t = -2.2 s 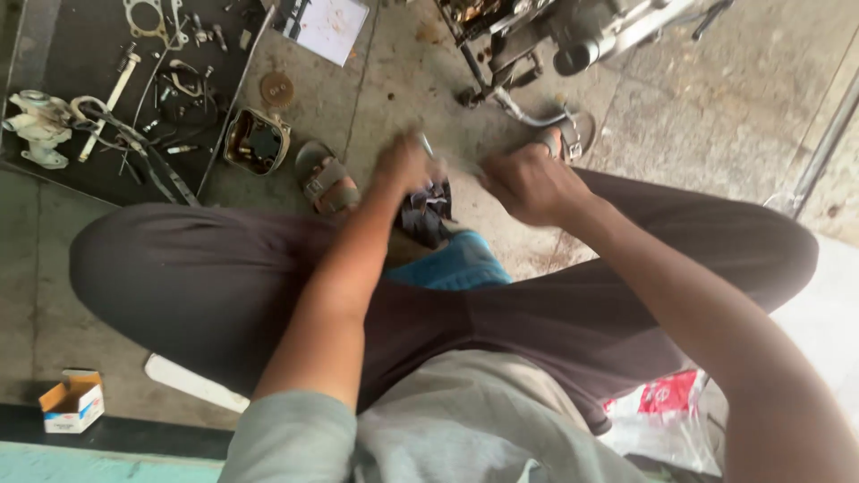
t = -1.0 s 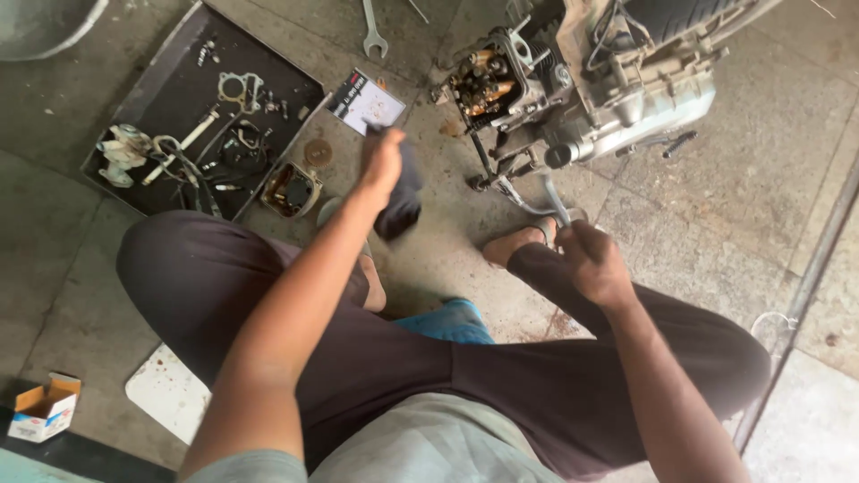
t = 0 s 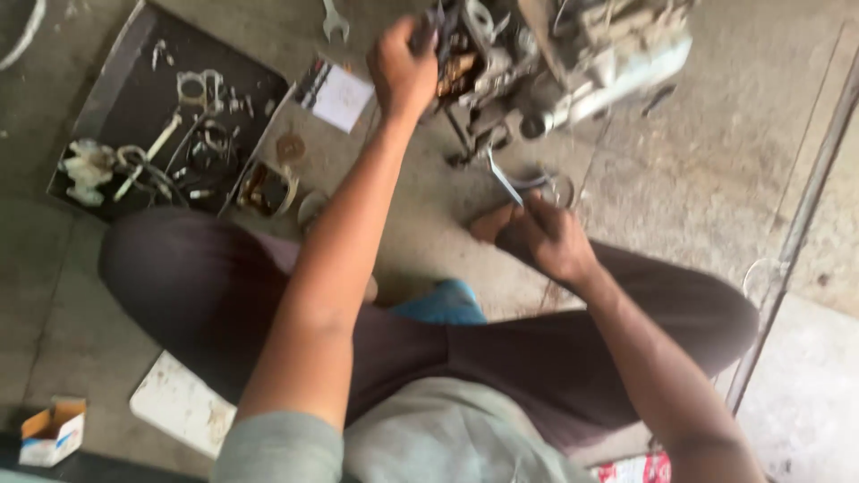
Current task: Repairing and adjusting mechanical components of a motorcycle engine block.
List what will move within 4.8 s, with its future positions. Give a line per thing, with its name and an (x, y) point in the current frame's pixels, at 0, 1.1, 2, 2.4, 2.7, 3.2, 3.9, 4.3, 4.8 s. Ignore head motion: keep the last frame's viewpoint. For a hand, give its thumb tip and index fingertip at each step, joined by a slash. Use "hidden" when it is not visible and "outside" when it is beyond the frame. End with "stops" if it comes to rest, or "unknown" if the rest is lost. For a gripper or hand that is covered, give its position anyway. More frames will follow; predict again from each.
silver ring spanner: (515, 196) (519, 189) (516, 194) (487, 217) (491, 212) (451, 142) (458, 136) (453, 138) (446, 140)
dark cloth rag: (425, 38) (420, 113) (448, 154) (420, 222) (407, 223) (401, 201) stops
left hand: (428, 38)/(426, 26) (404, 100)/(414, 101) (432, 129)/(432, 148) (477, 162)/(474, 172) (434, 177)/(418, 179) (434, 106)/(428, 102) (438, 100)/(439, 79) (438, 101)/(440, 76) (442, 103)/(443, 84)
right hand: (521, 215)/(524, 215) (521, 210)/(517, 227) (520, 208)/(513, 228) (497, 228)/(497, 235) (496, 224)/(502, 226) (462, 161)/(459, 156) (461, 154)/(463, 156) (455, 159)/(455, 154) (446, 160)/(444, 161)

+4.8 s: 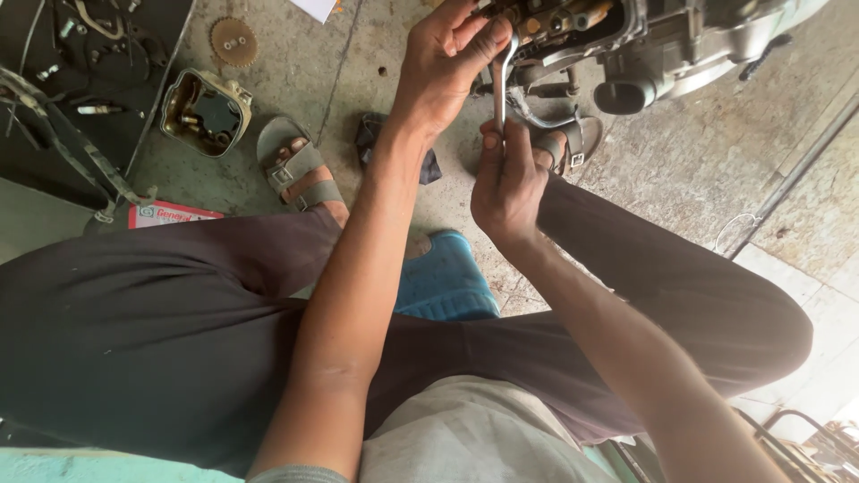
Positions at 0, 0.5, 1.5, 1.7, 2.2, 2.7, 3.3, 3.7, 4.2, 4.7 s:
silver ring spanner: (499, 105) (504, 115) (529, 110) (527, 108) (519, 107) (549, 79) (537, 52) (518, 56) (522, 63) (534, 65)
left hand: (506, 40)/outside (502, 38)/(509, 3) (508, 26)/outside (510, 23)/outside (501, 30)/outside outside outside outside outside outside
right hand: (496, 139)/(489, 136) (508, 138)/(500, 130) (535, 139)/(529, 135) (530, 141)/(526, 136) (529, 140)/(528, 128) (566, 110)/(543, 102) (534, 97)/(522, 120) (503, 88)/(491, 109) (519, 98)/(505, 113) (542, 99)/(533, 107)

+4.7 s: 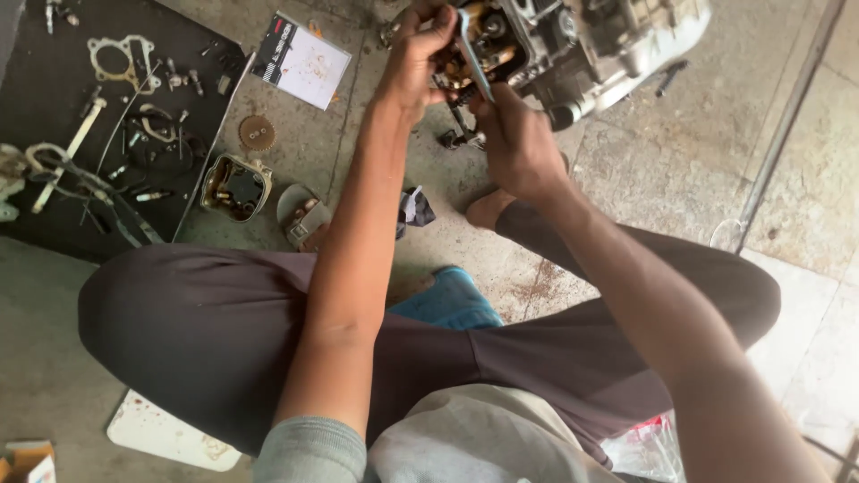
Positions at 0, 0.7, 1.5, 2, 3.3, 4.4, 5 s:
silver ring spanner: (481, 78) (478, 71) (476, 73) (468, 92) (479, 93) (464, 93) (465, 95)
left hand: (456, 13)/(455, 1) (464, 6)/(467, 11) (458, 19)/(463, 7) (434, 33)/(445, 16) (439, 38)/(457, 39) (446, 34)/(447, 52) (443, 36)/(449, 25)
right hand: (492, 100)/(488, 110) (477, 97)/(473, 103) (482, 97)/(471, 103) (476, 109)/(470, 117) (489, 104)/(490, 123) (466, 110)/(469, 132) (474, 115)/(474, 136)

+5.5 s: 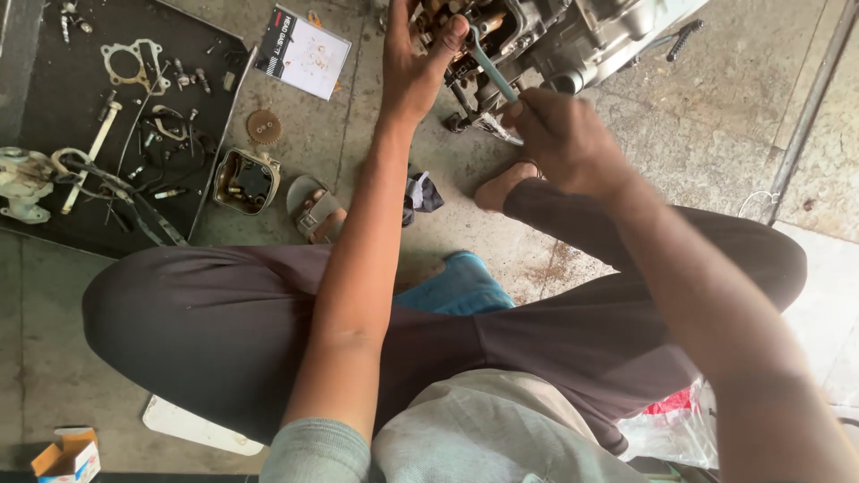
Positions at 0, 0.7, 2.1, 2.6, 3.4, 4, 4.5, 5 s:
silver ring spanner: (502, 85) (518, 91) (487, 86) (499, 81) (522, 65) (502, 80) (497, 78) (491, 82)
left hand: (461, 33)/outside (474, 33)/(432, 1) unknown
right hand: (518, 107)/(516, 118) (526, 99)/(525, 109) (481, 110)/(471, 114) (521, 99)/(511, 111) (550, 82)/(543, 93) (516, 107)/(514, 111) (508, 98)/(506, 123) (495, 107)/(490, 126)

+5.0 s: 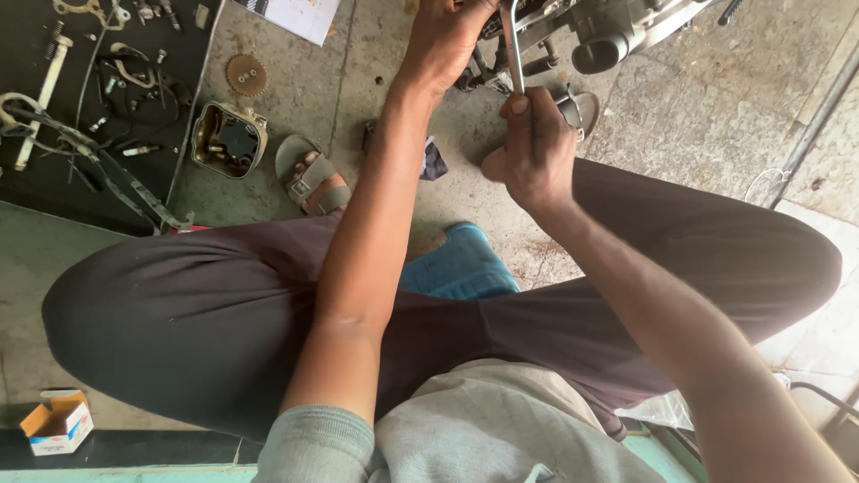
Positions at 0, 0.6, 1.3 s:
left hand: outside outside/(499, 0) outside
right hand: (518, 99)/(509, 116) (503, 99)/(488, 113) (538, 92)/(528, 115)

